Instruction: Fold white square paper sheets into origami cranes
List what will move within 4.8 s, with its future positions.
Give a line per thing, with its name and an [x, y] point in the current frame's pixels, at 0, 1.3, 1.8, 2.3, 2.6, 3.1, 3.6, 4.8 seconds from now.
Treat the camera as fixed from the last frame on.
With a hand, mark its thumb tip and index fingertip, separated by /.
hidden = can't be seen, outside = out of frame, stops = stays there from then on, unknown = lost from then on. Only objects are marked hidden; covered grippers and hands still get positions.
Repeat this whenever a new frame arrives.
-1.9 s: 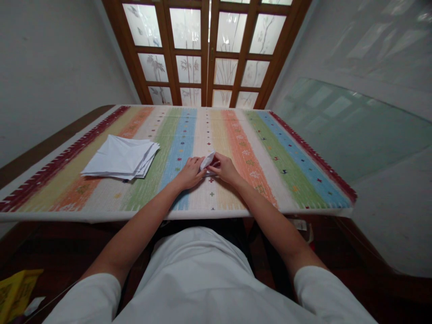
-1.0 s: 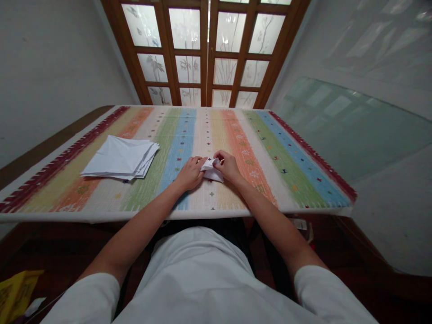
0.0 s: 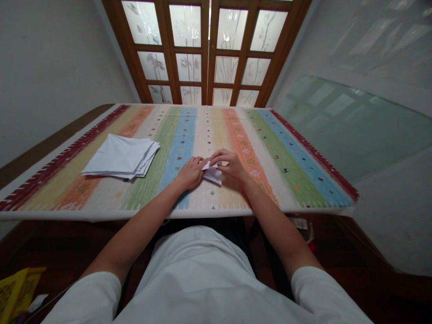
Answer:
partly folded white paper crane: [212, 173] [210, 170] [213, 174] [211, 175] [211, 174] [210, 157] [211, 169] [213, 171]
left hand: [202, 171]/[210, 161] [205, 166]/[209, 161] [205, 170]/[210, 166] [209, 177]/[207, 171] [208, 178]/[208, 167] [205, 162]/[203, 154] [202, 169]/[206, 170] [209, 180]/[209, 167]
right hand: [212, 166]/[210, 168] [211, 169]/[206, 158] [217, 168]/[210, 170] [212, 175]/[211, 169] [214, 181]/[212, 169] [214, 167]/[216, 164] [215, 167]/[213, 166] [219, 167]/[218, 162]

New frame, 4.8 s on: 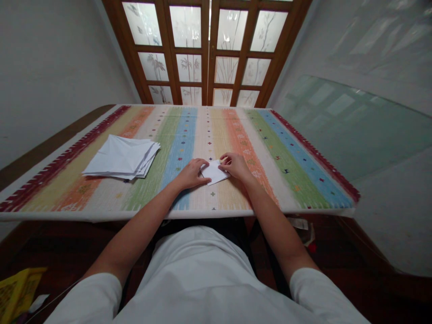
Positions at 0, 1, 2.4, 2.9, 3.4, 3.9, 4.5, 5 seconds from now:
partly folded white paper crane: [214, 172] [213, 168] [207, 164] [208, 164] [213, 167] [211, 168] [211, 169] [213, 172]
left hand: [209, 180]/[210, 168] [211, 179]/[209, 162] [211, 171]/[209, 164] [209, 169]/[210, 164] [204, 171]/[209, 158] [205, 166]/[207, 163] [203, 170]/[208, 163] [205, 171]/[210, 166]
right hand: [219, 168]/[218, 162] [218, 165]/[218, 153] [209, 176]/[204, 162] [208, 169]/[210, 168] [214, 161]/[218, 157] [214, 165]/[214, 163] [213, 167]/[215, 168] [212, 165]/[217, 166]

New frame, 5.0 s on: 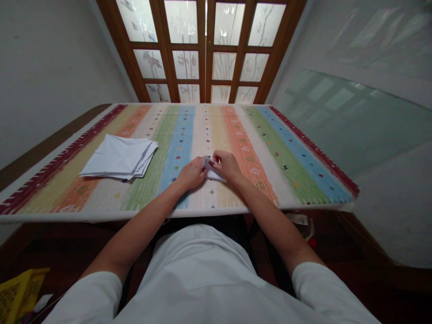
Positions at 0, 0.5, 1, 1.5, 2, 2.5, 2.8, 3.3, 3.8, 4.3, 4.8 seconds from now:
left hand: [204, 169]/[208, 163] [203, 169]/[210, 162] [205, 174]/[212, 159] [205, 173]/[210, 163] [205, 171]/[212, 163] [207, 162]/[209, 160] [203, 161]/[206, 161] [204, 166]/[204, 165] [200, 162]/[201, 158] [204, 167]/[207, 160] [205, 175]/[209, 175]
right hand: [211, 163]/[216, 164] [211, 161]/[215, 160] [212, 163]/[215, 161] [213, 169]/[208, 160] [211, 165]/[216, 165] [211, 164]/[213, 163] [212, 166]/[213, 166] [212, 166]/[207, 161] [213, 171]/[212, 166] [210, 170]/[208, 173] [213, 164]/[211, 165]

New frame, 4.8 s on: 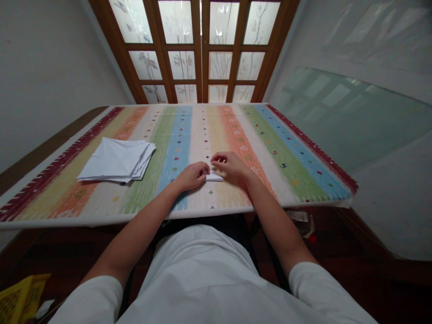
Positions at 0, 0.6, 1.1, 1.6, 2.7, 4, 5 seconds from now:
partly folded white paper crane: [212, 176] [208, 169] [208, 174] [207, 171] [209, 167] [203, 160] [206, 160]
left hand: [204, 175]/[208, 175] [202, 169]/[206, 167] [199, 174]/[204, 171] [198, 173]/[203, 170] [202, 165]/[201, 155] [202, 156]/[198, 148] [204, 158]/[199, 153]
right hand: [212, 164]/[210, 166] [214, 175]/[209, 175] [215, 173]/[210, 172] [214, 175]/[211, 170] [210, 168]/[213, 161] [210, 165]/[204, 158] [209, 157]/[212, 152]

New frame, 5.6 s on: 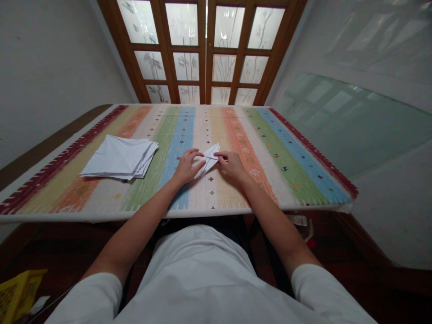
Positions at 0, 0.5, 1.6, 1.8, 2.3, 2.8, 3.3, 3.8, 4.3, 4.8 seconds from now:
partly folded white paper crane: [209, 159] [209, 164] [208, 168] stops
left hand: [204, 162]/[204, 158] [202, 173]/[208, 170] [202, 168]/[204, 167] [201, 168]/[203, 170] [199, 169]/[204, 170] [199, 169]/[202, 170] [199, 170]/[203, 166] [200, 167]/[201, 168] [200, 168]/[202, 170] [199, 170]/[202, 174]
right hand: [216, 158]/[210, 158] [213, 174]/[209, 170] [210, 164]/[205, 161] [210, 165]/[205, 165] [212, 167]/[204, 159] [211, 165]/[205, 164] [211, 163]/[206, 163] [207, 167]/[206, 165] [210, 170]/[207, 169] [210, 171]/[209, 172]

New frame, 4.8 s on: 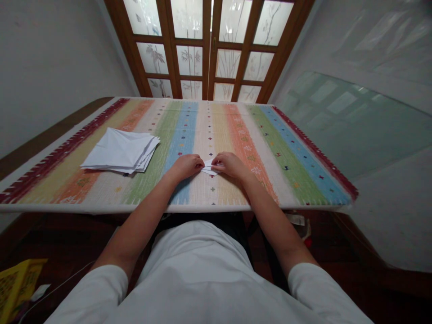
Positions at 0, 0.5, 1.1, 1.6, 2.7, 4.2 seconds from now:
partly folded white paper crane: [209, 167] [213, 169] [211, 164] [212, 164] [213, 171] [211, 176]
left hand: [201, 167]/[203, 171] [204, 170]/[210, 173] [207, 170]/[209, 167] [204, 167]/[207, 165] [209, 177]/[213, 163] [206, 174]/[207, 177]
right hand: [212, 168]/[211, 169] [214, 172]/[211, 170] [214, 163]/[212, 167] [213, 172]/[210, 166] [215, 168]/[220, 172] [214, 176]/[212, 177]

